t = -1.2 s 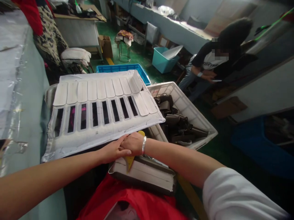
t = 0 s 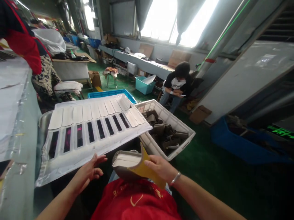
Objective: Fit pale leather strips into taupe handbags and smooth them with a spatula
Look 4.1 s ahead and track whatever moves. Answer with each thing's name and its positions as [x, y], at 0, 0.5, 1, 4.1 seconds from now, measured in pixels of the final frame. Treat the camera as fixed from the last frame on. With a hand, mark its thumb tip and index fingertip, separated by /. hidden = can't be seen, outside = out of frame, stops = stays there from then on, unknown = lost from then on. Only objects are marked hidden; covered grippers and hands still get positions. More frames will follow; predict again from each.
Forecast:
yellow spatula: [147, 167] [117, 188] [110, 182] [133, 176]
taupe handbag: [129, 164] [139, 164] [139, 163] [149, 166]
left hand: [98, 153]/[106, 154] [106, 149]/[121, 149] [105, 148]/[120, 148] [135, 148]/[131, 142]
right hand: [143, 161]/[144, 166] [117, 176]/[118, 182] [111, 173]/[111, 179] [124, 178]/[124, 191]

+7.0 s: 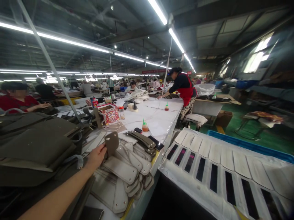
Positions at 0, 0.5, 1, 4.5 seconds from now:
taupe oval base panel with studs: [111, 144] [125, 169] [126, 172] outside
left hand: [106, 146]/[109, 144] [121, 168]/[129, 158] [121, 170]/[129, 161] outside

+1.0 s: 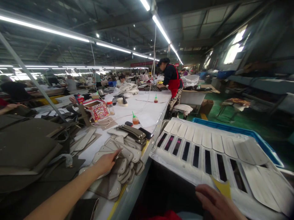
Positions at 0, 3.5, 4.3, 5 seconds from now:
yellow spatula: [223, 189] [226, 196] stops
taupe oval base panel with studs: [117, 163] outside outside outside
left hand: [113, 162]/[120, 153] outside [237, 215]/[223, 214] unknown

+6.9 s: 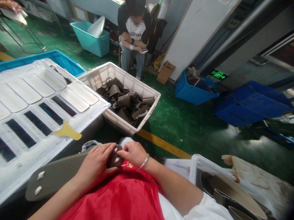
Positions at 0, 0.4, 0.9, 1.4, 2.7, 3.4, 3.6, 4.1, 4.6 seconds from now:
taupe handbag: [76, 156] [75, 155] [84, 152] [71, 156] [72, 158] [59, 161] [73, 158] [87, 154] [85, 157]
taupe oval base panel with studs: [73, 172] [73, 170] [87, 165] [75, 169] [73, 170] [65, 172] [71, 171] [88, 164] [86, 165]
left hand: [118, 165]/[116, 146] [119, 166]/[118, 145] [9, 180]/[15, 187] [22, 181]/[23, 191] [34, 179]/[23, 185] [26, 186]/[20, 181] [52, 190]/[49, 158] [75, 178]/[78, 154] [73, 180]/[77, 156]
right hand: [118, 152]/[123, 155] [119, 152]/[124, 154] [116, 150]/[125, 152] [108, 152]/[120, 151] [34, 196]/[37, 166] [77, 189]/[74, 149] [104, 177]/[102, 139] [103, 175]/[101, 146] [89, 174]/[96, 146]

